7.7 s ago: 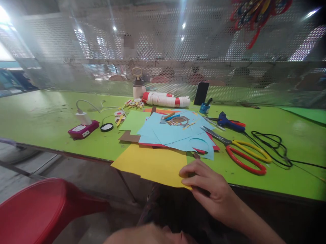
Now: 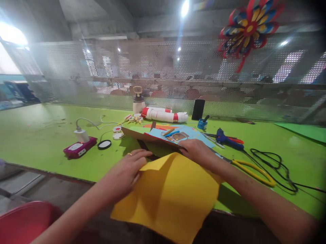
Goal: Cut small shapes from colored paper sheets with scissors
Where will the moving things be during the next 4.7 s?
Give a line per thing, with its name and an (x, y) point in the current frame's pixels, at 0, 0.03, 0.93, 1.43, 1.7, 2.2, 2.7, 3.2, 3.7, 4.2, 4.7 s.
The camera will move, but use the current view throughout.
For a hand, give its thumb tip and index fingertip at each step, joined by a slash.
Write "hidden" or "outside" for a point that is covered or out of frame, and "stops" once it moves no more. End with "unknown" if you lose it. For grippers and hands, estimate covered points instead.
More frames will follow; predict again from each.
yellow paper sheet: (168, 195) (166, 195) (182, 199) (192, 216) (200, 228) outside (191, 177) (183, 157) (186, 149) (186, 150) (180, 144)
stack of colored paper sheets: (163, 137) (163, 137) (163, 139) (163, 138) (162, 141) (164, 147) (146, 132) stops
left hand: (142, 170)/(148, 173) (140, 169)/(145, 172) (148, 176)/(154, 179) (154, 198)/(165, 203) (153, 220)/(172, 218) (160, 240)/outside (165, 158)/(166, 157) (167, 142)/(167, 144) (165, 119)/(172, 125) (170, 134)/(173, 136) (167, 135)/(169, 135)
right hand: (183, 149)/(183, 152) (183, 148)/(183, 152) (183, 150)/(183, 152) (182, 151)/(182, 154) (181, 154)/(181, 157) (181, 165)/(178, 163) (215, 134)/(205, 142) (215, 133)/(201, 139) (205, 137)/(202, 137) (203, 139)/(201, 138) (208, 137)/(202, 139)

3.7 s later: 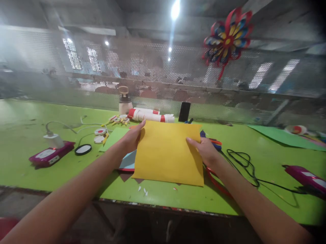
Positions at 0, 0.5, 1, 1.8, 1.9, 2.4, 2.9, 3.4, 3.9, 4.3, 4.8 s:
yellow paper sheet: (169, 152) (169, 154) (164, 148) (166, 149) (166, 149) (167, 149) (169, 150) (171, 153) (174, 158) (173, 156) (171, 151)
left hand: (148, 123)/(156, 129) (154, 138)/(157, 140) (151, 139)/(153, 139) (141, 124)/(152, 130) (140, 123)/(153, 131) (138, 121)/(153, 131) (143, 125)/(152, 132) (148, 135)/(151, 136) (149, 140)/(151, 145) (153, 147)/(154, 149) (152, 164)/(155, 159)
right hand: (186, 141)/(184, 140) (185, 143)/(183, 141) (189, 140)/(184, 142) (190, 143)/(185, 143) (189, 143)/(185, 143) (189, 143)/(186, 144) (191, 143)/(187, 143) (193, 142)/(190, 142) (193, 142)/(191, 143) (198, 135)/(196, 135) (168, 191)/(162, 174)

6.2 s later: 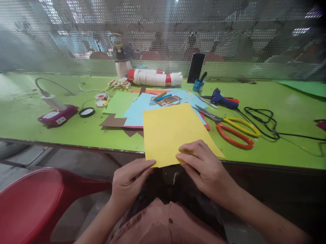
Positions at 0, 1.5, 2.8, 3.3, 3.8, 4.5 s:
left hand: (151, 168)/(155, 162) (157, 153)/(152, 157) (157, 166)/(165, 155) (156, 164)/(163, 151) (162, 149)/(162, 140) (163, 147)/(163, 143)
right hand: (185, 161)/(177, 159) (189, 145)/(191, 149) (187, 145)/(188, 146) (190, 145)/(190, 148) (203, 142)/(199, 144) (210, 142)/(211, 146)

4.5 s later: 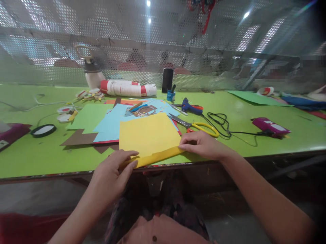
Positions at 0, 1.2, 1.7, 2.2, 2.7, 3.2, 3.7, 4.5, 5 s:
left hand: (137, 160)/(137, 155) (132, 161)/(134, 148) (124, 169)/(127, 151) (120, 181)/(130, 176) (121, 171)/(131, 169) (125, 178)/(133, 177) (126, 162)/(130, 165) (128, 158)/(129, 145) (128, 160)/(131, 153)
right hand: (180, 147)/(182, 151) (178, 149)/(175, 147) (178, 148)/(175, 148) (184, 156)/(184, 162) (178, 154)/(175, 160) (182, 161)/(177, 164) (177, 152)/(176, 155) (171, 148)/(174, 150) (171, 149)/(172, 148)

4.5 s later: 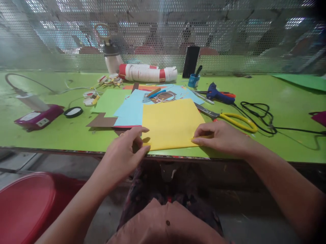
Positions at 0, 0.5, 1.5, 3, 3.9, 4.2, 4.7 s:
left hand: (146, 145)/(148, 131) (147, 146)/(149, 140) (161, 165)/(169, 149) (162, 168)/(164, 150) (152, 169)/(154, 151) (162, 169)/(160, 153) (172, 170)/(172, 151)
right hand: (194, 139)/(196, 142) (194, 140)/(194, 140) (177, 163)/(172, 151) (184, 169)/(178, 149) (203, 165)/(206, 145) (188, 166)/(186, 150) (180, 165)/(172, 149)

